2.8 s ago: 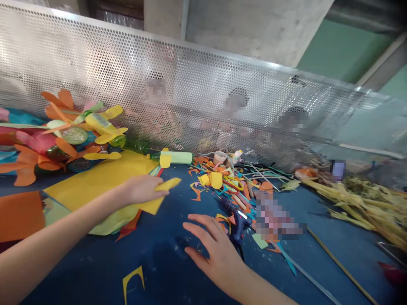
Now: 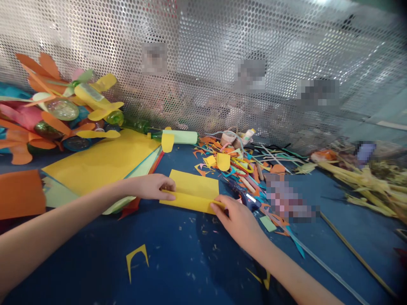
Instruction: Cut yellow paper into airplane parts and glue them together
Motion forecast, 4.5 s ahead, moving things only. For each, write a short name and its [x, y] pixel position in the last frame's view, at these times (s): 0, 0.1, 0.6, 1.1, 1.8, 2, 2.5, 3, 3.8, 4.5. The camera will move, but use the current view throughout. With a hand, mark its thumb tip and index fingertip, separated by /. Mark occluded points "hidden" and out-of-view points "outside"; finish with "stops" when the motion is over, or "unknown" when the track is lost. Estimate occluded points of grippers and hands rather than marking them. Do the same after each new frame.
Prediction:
left hand: [175, 198]/[171, 197] [174, 200]/[168, 200] [174, 196]/[167, 196] [174, 195]/[170, 196] [183, 212]/[197, 209] [188, 220]/[199, 216] [190, 218]/[185, 218] [183, 221]/[168, 218] [187, 228]/[166, 214] [201, 246]/[194, 219]
right hand: [215, 205]/[215, 207] [215, 205]/[216, 211] [214, 208]/[216, 202] [213, 208]/[216, 203] [212, 208]/[215, 208] [213, 208]/[214, 208] [212, 208]/[214, 208] [212, 209]/[214, 209] [213, 208]/[213, 208] [204, 219]/[198, 217]

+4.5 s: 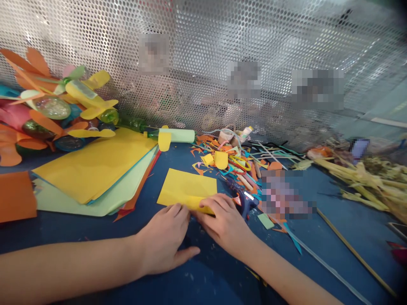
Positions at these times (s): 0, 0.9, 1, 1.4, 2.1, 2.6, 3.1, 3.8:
yellow paper sheet: [188, 190] [189, 191] [189, 192] [189, 192] [207, 183] [196, 188] [188, 186] [196, 185]
left hand: [199, 246]/[192, 218] [186, 230]/[161, 206] [185, 229]/[161, 206] [184, 228]/[159, 206] [161, 150]/[179, 155] [187, 184]/[191, 183] [185, 185]/[190, 182] [186, 182]/[192, 185]
right hand: [202, 218]/[196, 217] [214, 219]/[216, 225] [215, 219]/[219, 226] [215, 211]/[214, 213] [233, 193]/[232, 195] [227, 187]/[230, 188] [230, 186]/[228, 177] [217, 185]/[217, 184]

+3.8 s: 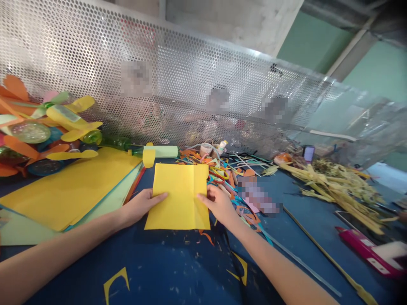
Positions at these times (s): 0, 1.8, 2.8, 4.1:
yellow paper sheet: [179, 197] [154, 161] [160, 166] [160, 166]
red and yellow scissors: [216, 176] [202, 207] stops
left hand: [169, 195]/[175, 198] [147, 169]/[151, 163] [153, 172]/[157, 167] [153, 172]/[157, 166]
right hand: [198, 195]/[198, 194] [203, 196]/[192, 217] [195, 209]/[192, 219] [197, 206]/[206, 221]

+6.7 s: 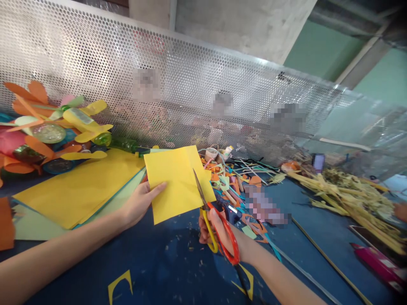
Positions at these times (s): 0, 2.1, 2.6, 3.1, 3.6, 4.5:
yellow paper sheet: [178, 182] [177, 187] [186, 180] [166, 206] [151, 197] [151, 212]
red and yellow scissors: hidden [214, 214] [208, 221] [215, 219] [202, 212] [197, 213]
left hand: [168, 185]/[173, 180] [163, 181]/[174, 180] [164, 172]/[176, 148] [166, 167]/[178, 159] [148, 165]/[168, 147] [151, 175]/[174, 157]

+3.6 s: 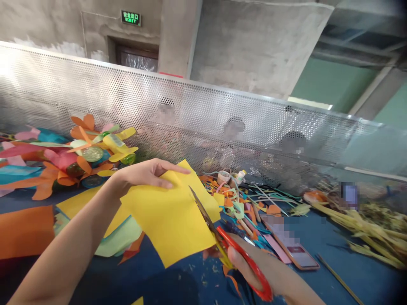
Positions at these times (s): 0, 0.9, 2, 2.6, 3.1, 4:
yellow paper sheet: [173, 216] [174, 231] [171, 236] [169, 237] [171, 229] [172, 242]
red and yellow scissors: [219, 236] [214, 237] [214, 239] stops
left hand: [173, 187]/[188, 172] [176, 196]/[193, 181] [173, 198]/[192, 182] [172, 198]/[191, 181] [174, 196]/[193, 177] [177, 212]/[200, 187]
right hand: [224, 251]/[207, 250] [215, 259]/[197, 240] [209, 264]/[203, 255] [204, 261]/[198, 247] [213, 250]/[200, 261] [213, 256]/[192, 241]

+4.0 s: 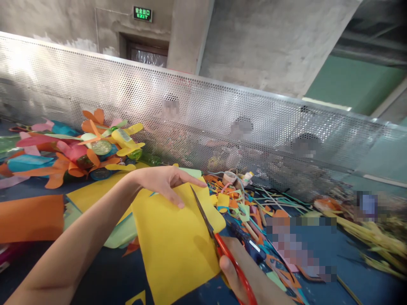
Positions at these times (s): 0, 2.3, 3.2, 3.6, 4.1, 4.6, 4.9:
yellow paper sheet: [177, 240] [180, 249] hidden hidden [166, 255] [118, 208] [125, 191]
red and yellow scissors: [217, 240] [218, 238] [244, 209] [250, 220] stops
yellow paper strip: hidden hidden hidden [200, 205] [209, 243] [210, 243] [192, 224]
right hand: [220, 258]/[197, 241] [217, 249]/[212, 263] [241, 212]/[242, 213] [250, 213]/[247, 208] [215, 235]/[213, 229] [216, 234]/[210, 229] [207, 249]/[199, 241]

